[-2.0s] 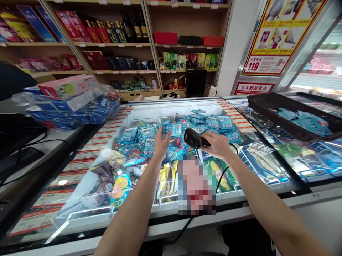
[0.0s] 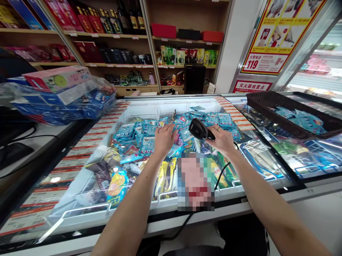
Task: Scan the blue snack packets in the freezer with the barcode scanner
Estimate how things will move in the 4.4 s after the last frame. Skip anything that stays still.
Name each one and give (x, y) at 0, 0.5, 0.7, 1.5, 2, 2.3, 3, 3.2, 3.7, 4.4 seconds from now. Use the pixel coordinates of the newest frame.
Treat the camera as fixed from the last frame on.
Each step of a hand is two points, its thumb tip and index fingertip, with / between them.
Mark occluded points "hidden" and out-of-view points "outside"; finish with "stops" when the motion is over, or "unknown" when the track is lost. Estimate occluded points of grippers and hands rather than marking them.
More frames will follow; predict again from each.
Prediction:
left hand: (176, 132)/(177, 125) (184, 137)/(177, 124) (176, 130)/(172, 125) (173, 129)/(169, 126) (173, 129)/(169, 126) unknown

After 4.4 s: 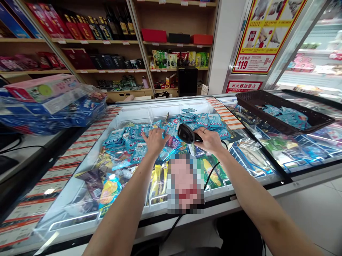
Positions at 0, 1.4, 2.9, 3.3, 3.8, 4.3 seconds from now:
black barcode scanner: (187, 134) (185, 137) (189, 132) (193, 127) (201, 121) (202, 119)
blue snack packet: (169, 130) (162, 131) (142, 132) hidden hidden hidden
blue snack packet: hidden hidden hidden hidden (175, 125) (183, 125)
left hand: (168, 134)/(165, 131) (161, 133)/(157, 130) (158, 137)/(162, 136) (163, 136)/(166, 131) (172, 134)/(172, 131) (187, 127)/(183, 127)
right hand: (195, 141)/(195, 133) (193, 143)/(192, 136) (196, 140)/(196, 132) (199, 136)/(201, 128) (204, 129)/(208, 123) (206, 127)/(209, 122)

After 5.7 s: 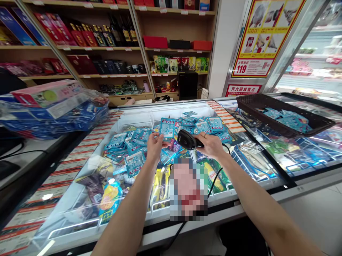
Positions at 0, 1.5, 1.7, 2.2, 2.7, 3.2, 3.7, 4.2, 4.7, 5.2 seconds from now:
blue snack packet: (168, 128) (151, 131) (155, 135) hidden hidden hidden hidden hidden hidden hidden
blue snack packet: hidden hidden hidden hidden hidden hidden hidden (180, 127) (177, 127) (168, 131)
left hand: (164, 135)/(160, 135) (146, 133)/(142, 131) (149, 134)/(144, 130) (165, 142)/(170, 140) (165, 149)/(171, 142) (161, 154)/(158, 142) (176, 133)/(175, 127) (183, 133)/(182, 126) (184, 134)/(183, 128) (167, 131)/(162, 129)

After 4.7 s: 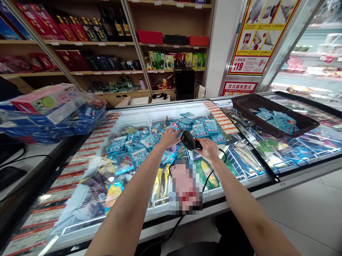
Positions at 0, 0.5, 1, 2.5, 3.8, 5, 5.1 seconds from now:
blue snack packet: (174, 130) (166, 135) (161, 135) (158, 136) hidden hidden hidden
blue snack packet: hidden hidden hidden hidden (176, 134) (170, 137) (170, 138)
left hand: (181, 137)/(180, 131) (165, 136)/(160, 133) (162, 137)/(159, 135) (160, 138)/(152, 132) (172, 141)/(173, 136) unknown

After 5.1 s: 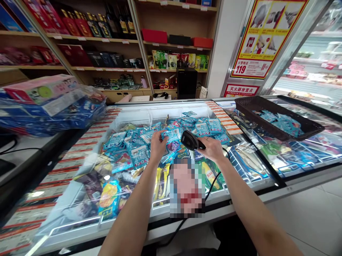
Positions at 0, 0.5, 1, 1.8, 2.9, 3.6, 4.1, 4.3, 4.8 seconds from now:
blue snack packet: (172, 135) (171, 134) (170, 135) (164, 136) hidden hidden hidden hidden hidden
blue snack packet: hidden hidden hidden hidden (177, 127) (173, 130) (167, 132) (168, 132) (171, 134)
left hand: (167, 137)/(166, 131) (165, 138)/(165, 131) (166, 138)/(166, 131) (171, 141)/(169, 135) (179, 132)/(178, 127) (174, 132)/(168, 128) (163, 132)/(158, 130) (164, 133)/(160, 132) (166, 134)/(162, 130)

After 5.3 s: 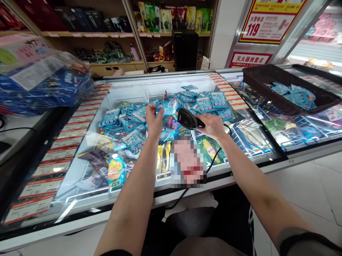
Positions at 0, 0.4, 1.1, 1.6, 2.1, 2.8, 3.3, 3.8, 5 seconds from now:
black barcode scanner: (188, 119) (188, 119) (188, 118) (188, 118) (186, 116) (194, 111) (194, 110) (192, 112) (185, 119)
blue snack packet: hidden hidden hidden hidden hidden hidden (186, 95) (183, 95) (167, 103)
left hand: (163, 110)/(157, 108) (164, 110)/(158, 107) (164, 110)/(158, 107) (166, 111)/(158, 102) (170, 112)/(168, 103) (167, 114)/(167, 109) (182, 89)/(175, 90) (184, 100)/(177, 99) (166, 109)/(163, 106)
right hand: (196, 125)/(196, 118) (196, 125)/(196, 117) (196, 124)/(196, 116) (196, 124)/(195, 116) (194, 122)/(192, 111) (202, 118)/(200, 108) (203, 117)/(200, 108) (203, 118)/(199, 109) (195, 124)/(191, 114)

